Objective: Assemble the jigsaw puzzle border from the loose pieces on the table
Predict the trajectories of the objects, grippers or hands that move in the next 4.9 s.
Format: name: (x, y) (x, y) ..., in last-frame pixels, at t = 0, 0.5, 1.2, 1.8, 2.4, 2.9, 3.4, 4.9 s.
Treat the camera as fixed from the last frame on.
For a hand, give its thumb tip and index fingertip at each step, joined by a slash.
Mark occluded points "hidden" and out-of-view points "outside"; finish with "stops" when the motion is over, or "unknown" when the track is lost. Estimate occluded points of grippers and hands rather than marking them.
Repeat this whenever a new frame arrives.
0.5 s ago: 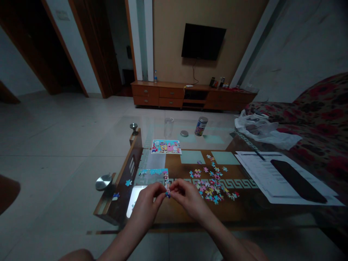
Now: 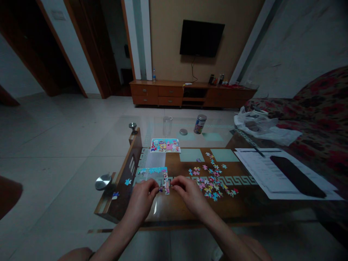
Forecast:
purple jigsaw piece: (161, 190) (163, 191) (164, 192) (177, 197) (184, 198) (189, 200) hidden hidden
left hand: (157, 188)/(159, 192) (159, 190)/(161, 192) (159, 189)/(160, 193) (173, 194)/(174, 198) (184, 199)/(191, 204) (199, 229)/(199, 230) (132, 209)/(139, 204) (145, 204)/(150, 204)
right hand: (175, 187)/(170, 187) (173, 191)/(169, 192) (172, 191)/(169, 191) (188, 180)/(184, 181) (231, 171)/(226, 171) (201, 181)/(200, 183) (192, 187)/(192, 191) (196, 177)/(194, 180)

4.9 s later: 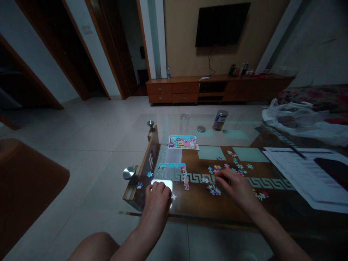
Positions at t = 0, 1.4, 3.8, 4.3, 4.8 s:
pink patterned jigsaw piece: hidden (179, 186) (167, 199) stops
left hand: (167, 197)/(171, 197) (174, 186)/(177, 187) (206, 198)/(216, 195) (212, 192)/(215, 193) (211, 194)/(214, 193)

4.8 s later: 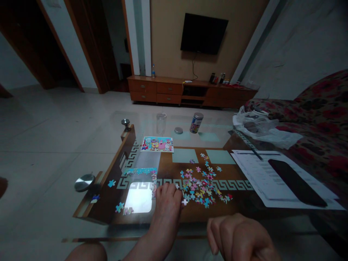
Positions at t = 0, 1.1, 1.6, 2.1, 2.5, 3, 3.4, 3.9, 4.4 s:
purple jigsaw piece: hidden (178, 205) (179, 205) (172, 197) stops
left hand: (179, 201)/(182, 199) (175, 203)/(177, 203) (177, 219)/(184, 215) (168, 218)/(178, 203) (168, 214)/(177, 199) (172, 220)/(185, 206) (174, 220)/(184, 207) stops
right hand: outside (232, 188)/(223, 198) (211, 190)/(205, 187) (196, 225)/(186, 201) (196, 229)/(187, 204) (201, 220)/(195, 202) (202, 218)/(197, 198) (209, 209)/(204, 192) (207, 205)/(200, 192)

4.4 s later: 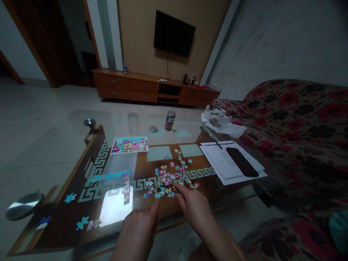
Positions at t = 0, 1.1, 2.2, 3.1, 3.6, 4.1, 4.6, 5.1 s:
pale green jigsaw piece: hidden hidden hidden (165, 179) (143, 190) (118, 200) (122, 199) (123, 199)
left hand: (151, 217)/(159, 201) (150, 218)/(159, 202) (151, 218)/(159, 201) (152, 219)/(159, 202) (137, 199)/(143, 188) (115, 199)/(118, 201) (117, 195)/(120, 199) (117, 199)/(122, 198)
right hand: (179, 195)/(174, 185) (170, 191)/(164, 181) (170, 191)/(163, 182) (168, 183)/(166, 182) (148, 189)/(145, 190) (134, 195)/(129, 199) (130, 201)/(128, 200) (130, 200)/(127, 200)

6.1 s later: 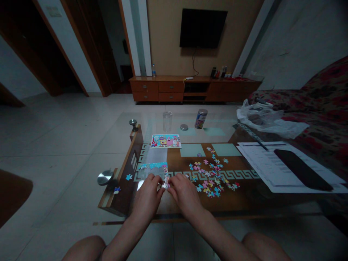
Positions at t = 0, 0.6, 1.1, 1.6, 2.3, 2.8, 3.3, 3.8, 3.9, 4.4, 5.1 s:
pale green jigsaw piece: (164, 186) (165, 186) (163, 187) (164, 186) hidden hidden (157, 194) (154, 202) stops
left hand: (160, 188)/(163, 185) (161, 186)/(163, 187) (157, 190)/(162, 184) (146, 182)/(150, 178) (158, 188)/(163, 185) (160, 185)/(163, 185) (153, 192)/(157, 193) (134, 190)/(141, 191) (131, 199)/(138, 199) (136, 214)/(147, 198) (136, 204)/(144, 200)
right hand: (172, 188)/(169, 186) (171, 188)/(170, 186) (173, 186)/(169, 186) (178, 193)/(169, 191) (177, 191)/(167, 185) (177, 191)/(166, 185) (177, 191)/(167, 185) (177, 191)/(167, 185) (177, 191)/(167, 184) (176, 192)/(167, 184) (170, 195)/(162, 192)

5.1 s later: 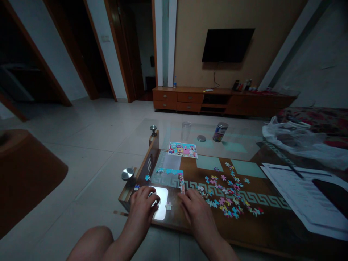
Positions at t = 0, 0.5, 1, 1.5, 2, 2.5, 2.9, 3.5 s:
right hand: (184, 203)/(177, 198) (173, 208)/(168, 205) (172, 210)/(167, 207) (172, 211)/(166, 208) (172, 208)/(167, 207) (171, 207)/(167, 207) (172, 210)/(167, 207) (173, 213)/(168, 207)

